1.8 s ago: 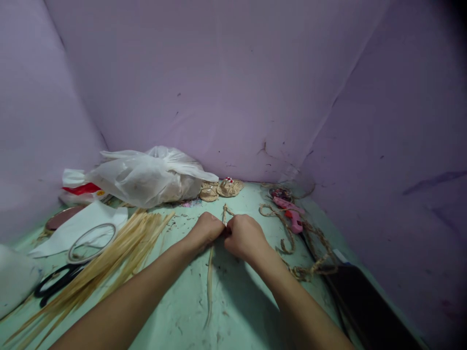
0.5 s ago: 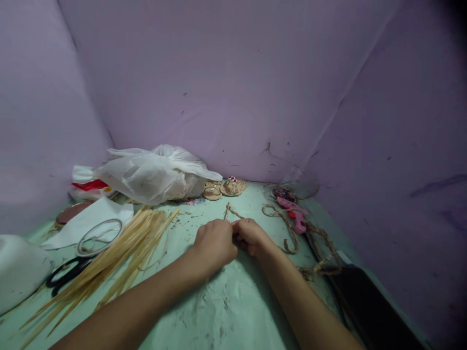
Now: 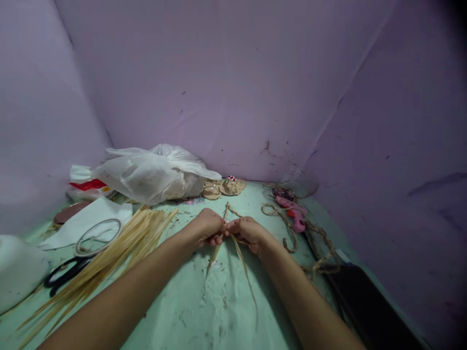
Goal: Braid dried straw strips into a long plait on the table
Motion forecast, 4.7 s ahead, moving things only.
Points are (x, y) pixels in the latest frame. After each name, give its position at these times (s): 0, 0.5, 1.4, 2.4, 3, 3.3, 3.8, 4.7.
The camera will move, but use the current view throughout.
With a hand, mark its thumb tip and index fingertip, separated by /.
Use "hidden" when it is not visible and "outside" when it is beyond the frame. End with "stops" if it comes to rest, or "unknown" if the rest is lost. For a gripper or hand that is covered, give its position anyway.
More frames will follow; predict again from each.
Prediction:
left hand: (225, 227)/(227, 230) (224, 233)/(222, 235) (225, 231)/(218, 231) (226, 238)/(220, 242) (224, 232)/(224, 236) (221, 234)/(219, 237) (223, 233)/(218, 234) (218, 237)/(218, 241)
right hand: (229, 232)/(226, 233) (233, 235)/(229, 233) (227, 225)/(225, 230) (227, 235)/(224, 234) (224, 235)/(222, 236) (231, 237)/(224, 235) (220, 252)/(218, 246) (224, 233)/(227, 237)

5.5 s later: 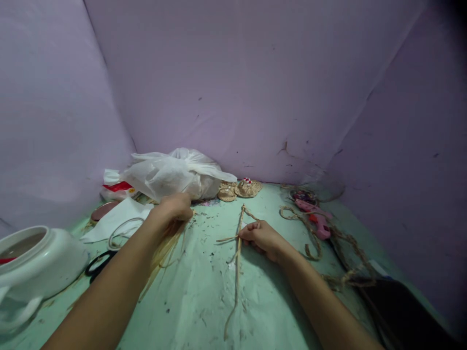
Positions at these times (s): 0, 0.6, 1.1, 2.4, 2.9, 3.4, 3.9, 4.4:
long dried straw strip: hidden (177, 249) (194, 256) (205, 282) (209, 290) (246, 300) (257, 299) (288, 294)

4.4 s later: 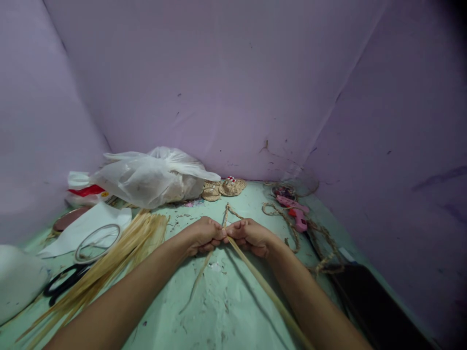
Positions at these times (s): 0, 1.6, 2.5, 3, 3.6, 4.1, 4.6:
long dried straw strip: (269, 291) (260, 305) (264, 282) (259, 288) (259, 307) (285, 293) (309, 279)
left hand: (228, 236)/(225, 241) (220, 238)/(217, 236) (221, 240)/(223, 242) (214, 240)/(213, 244) (211, 223)/(211, 225) (219, 240)/(217, 244) (222, 242)/(217, 239)
right hand: (227, 235)/(227, 239) (223, 251)/(220, 250) (225, 238)/(224, 242) (222, 237)/(222, 241) (221, 235)/(220, 234) (223, 240)/(221, 241) (234, 244)/(232, 242)

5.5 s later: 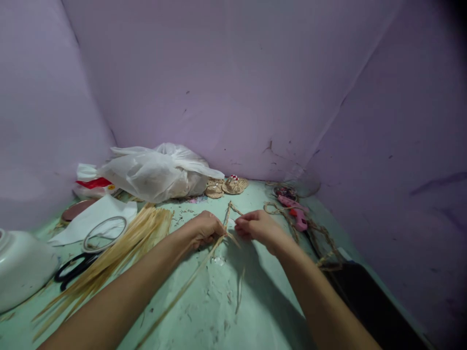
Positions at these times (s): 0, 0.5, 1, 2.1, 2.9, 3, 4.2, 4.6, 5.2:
long dried straw strip: (182, 291) (193, 299) (199, 300) (205, 292) stops
left hand: (226, 234)/(221, 235) (218, 238)/(217, 243) (171, 210)/(171, 212) (163, 217)/(162, 215) (173, 216)/(172, 215) unknown

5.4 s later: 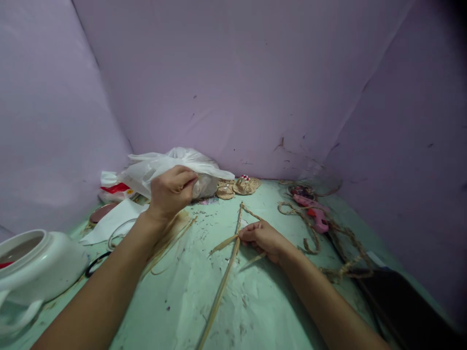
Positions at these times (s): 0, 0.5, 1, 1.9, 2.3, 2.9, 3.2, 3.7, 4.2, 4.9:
long dried straw strip: (219, 295) (218, 299) (217, 299) (218, 299) (218, 294) (219, 290) (220, 293) (214, 296) (215, 297) (207, 295)
tapered dried straw strip: (166, 227) (209, 249) (208, 250) (211, 249) (213, 251) (214, 252) (224, 282) (231, 283) (252, 282) (267, 287)
left hand: (196, 182)/(199, 181) (233, 238)/(232, 241) (232, 237)/(234, 239) (231, 239)/(233, 237) (231, 241)/(233, 244) (235, 238)/(233, 241) (240, 239)/(238, 244) (248, 234)/(239, 237) (240, 238)/(239, 239) (238, 239)/(235, 242)

